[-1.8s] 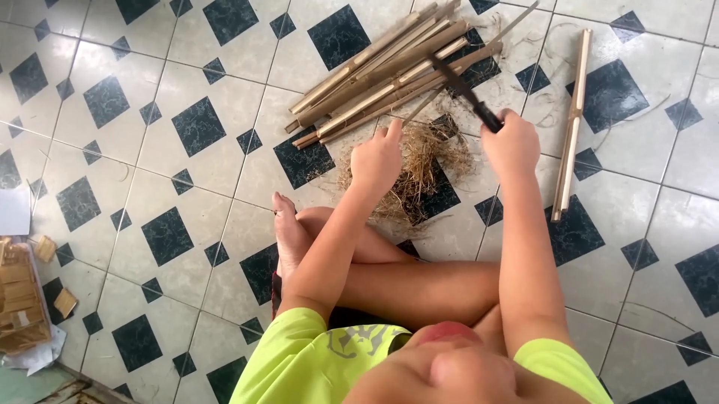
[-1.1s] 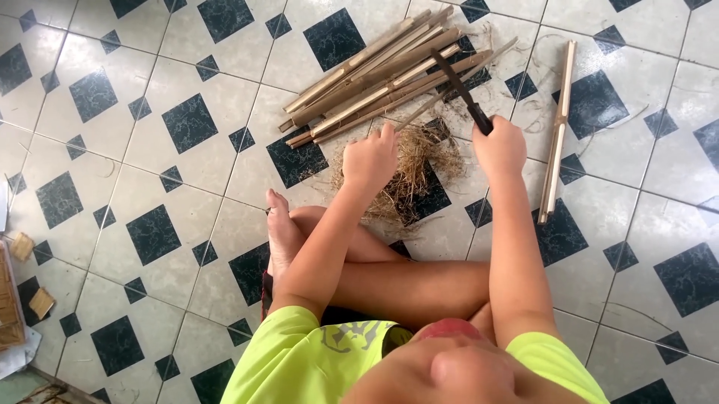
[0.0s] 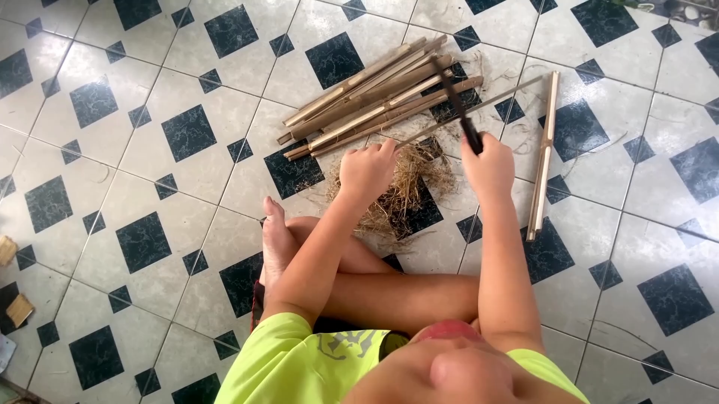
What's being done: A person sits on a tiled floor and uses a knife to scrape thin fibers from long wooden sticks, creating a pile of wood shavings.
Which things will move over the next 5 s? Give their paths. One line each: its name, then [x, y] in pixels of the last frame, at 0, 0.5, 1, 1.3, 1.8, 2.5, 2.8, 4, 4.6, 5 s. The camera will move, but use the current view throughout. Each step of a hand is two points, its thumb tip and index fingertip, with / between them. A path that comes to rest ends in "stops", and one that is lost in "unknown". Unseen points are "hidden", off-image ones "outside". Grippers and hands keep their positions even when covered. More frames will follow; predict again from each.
black-handled knife: [456, 103] [477, 94] [441, 111] [445, 111] [446, 111] [440, 121] [445, 115] [438, 113] [447, 112] [469, 105]
thin flat wooden strip: [447, 121] [442, 119] [451, 122] [446, 125] [435, 129] [424, 124] [426, 119] [422, 119] [417, 119] [412, 125]
left hand: [395, 153]/[390, 152] [393, 152]/[387, 151] [384, 155]/[388, 157] [391, 156]/[391, 150] [386, 155]/[385, 146] [378, 153]/[374, 145] [378, 152]/[374, 143] [375, 150]/[373, 142] [373, 149]/[371, 143] [368, 147]/[370, 142]
right hand: [463, 141]/[470, 156] [476, 135]/[476, 148] [463, 144]/[465, 154] [458, 140]/[466, 153] [453, 144]/[464, 159] [452, 155]/[461, 153] [456, 153]/[468, 147] [457, 142]/[465, 157] [457, 145]/[465, 159] [476, 142]/[474, 156]

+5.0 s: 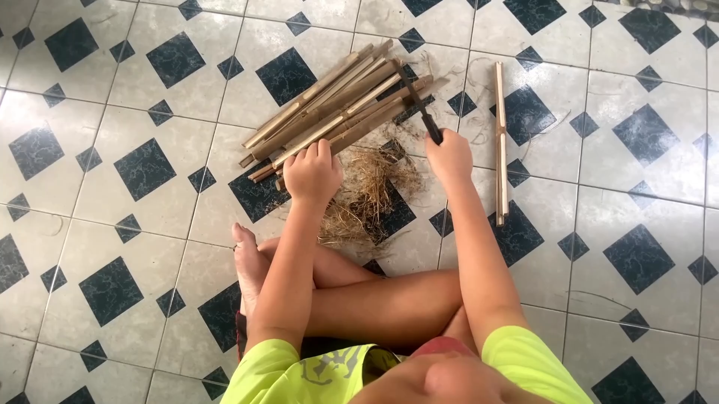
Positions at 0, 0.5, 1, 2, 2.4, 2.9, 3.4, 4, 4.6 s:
black-handled knife: [418, 101] [399, 119] [412, 111] [412, 121] [424, 131] [414, 127] [414, 128] [394, 134] [412, 123]
thin flat wooden strip: [365, 128] [371, 121] [372, 119] [391, 128] [388, 131] [383, 137] [383, 138] [392, 144] [392, 142]
left hand: [325, 155]/[326, 150] [324, 157]/[323, 150] [325, 163]/[321, 156] [364, 152]/[347, 172] [356, 146]/[345, 173] [359, 150]/[346, 168] [355, 148]/[348, 166] [359, 152]/[351, 171] [359, 154]/[353, 173]
right hand: [430, 136]/[431, 150] [413, 143]/[423, 159] [414, 142]/[417, 148] [427, 147]/[433, 153] [447, 168]/[454, 158] [433, 157]/[441, 149] [428, 159]/[438, 156] [412, 165]/[421, 165] [416, 159]/[423, 165]

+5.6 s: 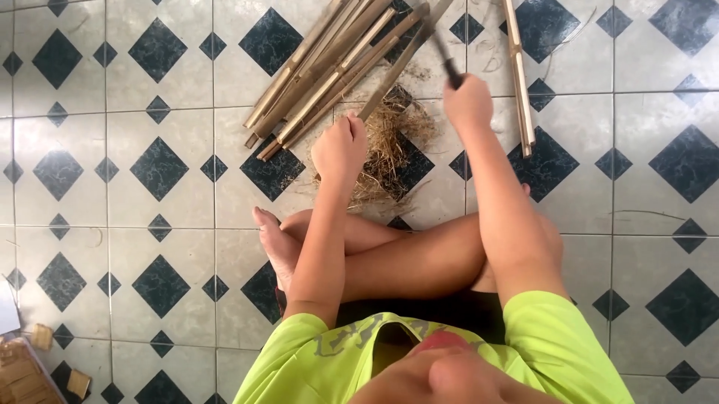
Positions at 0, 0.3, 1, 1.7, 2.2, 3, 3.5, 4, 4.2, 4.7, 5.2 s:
black-handled knife: [439, 45] [397, 88] [439, 53] [408, 71] [393, 92] [410, 85] [432, 78] [410, 85] [392, 91] [463, 84] [399, 97]
thin flat wooden strip: [388, 82] [384, 95] [387, 96] [386, 97] [378, 98] [388, 109] [387, 105] [383, 111] [383, 110] [391, 110] [390, 114]
left hand: [355, 118]/[352, 141] [355, 121]/[358, 150] [359, 127]/[366, 149] [361, 121]/[358, 145] [362, 125]/[349, 143] [374, 130]/[363, 134] [372, 132]/[363, 142] [369, 133]/[360, 140] [372, 132]/[363, 136] [378, 133]/[369, 142] [382, 134]/[370, 141]
right hand: [445, 85]/[451, 90] [432, 92]/[433, 97] [451, 80]/[454, 81] [432, 99]/[435, 108] [420, 97]/[426, 115] [436, 101]/[430, 107] [442, 98]/[443, 99] [434, 111]/[434, 115] [420, 110]/[422, 120] [460, 90]/[463, 94] [427, 115]/[425, 118]

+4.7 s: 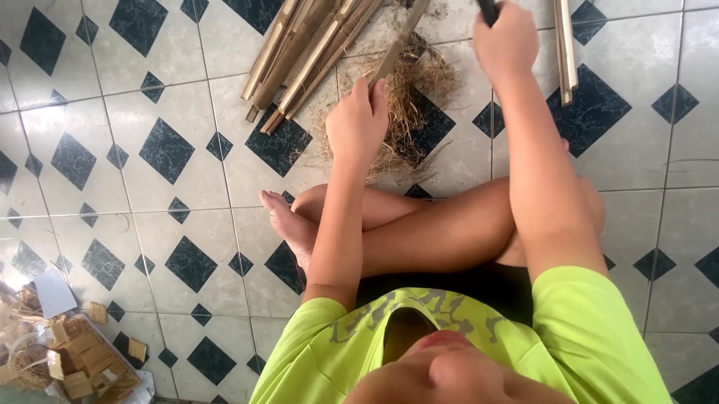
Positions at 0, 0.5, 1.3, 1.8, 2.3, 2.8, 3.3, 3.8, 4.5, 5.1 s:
black-handled knife: [484, 4] [405, 33] [491, 5] [418, 28] [493, 11] [457, 17] [488, 18] [476, 25] [501, 24] [457, 36]
thin flat wooden strip: [393, 54] [392, 59] [369, 42] [378, 55] [370, 52] [374, 57] [370, 56] [372, 58] [371, 60] [377, 59]
left hand: [379, 85]/[370, 97] [384, 87]/[372, 96] [352, 84]/[348, 64] [353, 90]/[354, 79] [347, 94]/[345, 83] [343, 95]/[347, 88] [343, 99]/[350, 90] [342, 98]/[350, 83] [344, 97]/[349, 83] [339, 94]/[341, 77]
right hand: [481, 14]/[484, 19] [440, 53]/[439, 56] [483, 11]/[489, 8] [450, 46]/[454, 41] [487, 20]/[486, 26] [478, 29]/[482, 39] [480, 21]/[487, 16] [467, 21]/[472, 23] [493, 15]/[500, 13] [462, 46]/[463, 43]

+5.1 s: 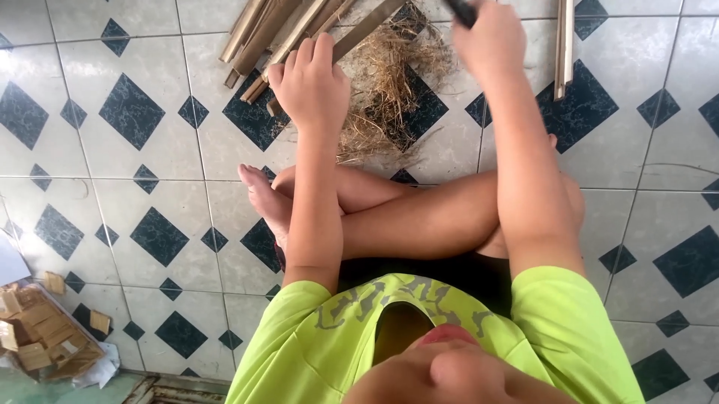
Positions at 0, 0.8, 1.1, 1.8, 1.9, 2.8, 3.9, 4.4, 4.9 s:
black-handled knife: [455, 6] outside [460, 7] outside [703, 331] [669, 391] outside [639, 152] outside
thin flat wooden strip: [368, 25] [372, 25] [424, 41] [702, 264] [683, 284] [623, 347] outside [574, 163] [464, 19]
left hand: [324, 62]/[327, 42] [314, 70]/[332, 45] [371, 83]/[373, 63] [336, 269]/[344, 253] [337, 286]/[346, 275] [369, 336]/[362, 321] [295, 376]/[293, 333] [308, 159]/[309, 134] [404, 110]/[423, 101]
right hand: [459, 18]/[460, 15] outside [419, 31]/[412, 22] outside outside [653, 361]/[657, 352] outside [531, 162]/[529, 159] [453, 13]/[444, 21]

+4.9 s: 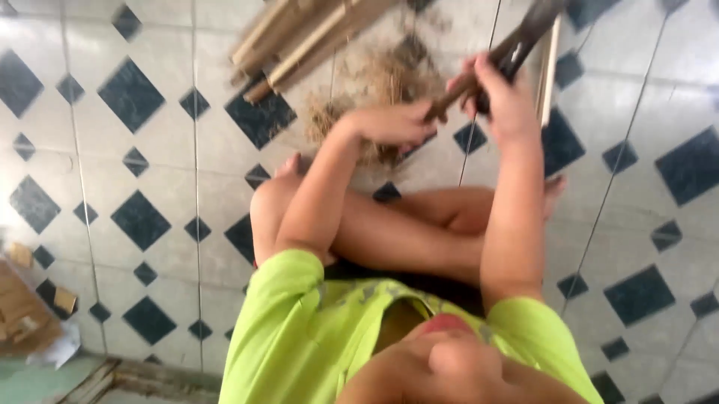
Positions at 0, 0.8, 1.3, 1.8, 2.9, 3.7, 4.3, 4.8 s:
black-handled knife: [519, 47] [494, 34] [514, 21] [507, 22] [485, 24] [542, 14] [556, 14] [551, 22]
thin flat wooden strip: [489, 65] [401, 13] [412, 12] [414, 18] [398, 8] [426, 24] [428, 17] [424, 24]
left hand: [429, 130]/[443, 124] [377, 27]/[359, 40] [377, 23]/[367, 27] [381, 14]/[364, 39] [359, 23]/[345, 38] [378, 29]/[359, 77] [378, 27]/[363, 71] [377, 24]/[360, 63]
right hand: [482, 60]/[472, 63] [480, 56]/[492, 70] [502, 48]/[523, 45] [495, 47]/[500, 51] [493, 57]/[500, 59] [535, 34]/[544, 47] [544, 25]/[555, 39] [543, 32]/[551, 50]

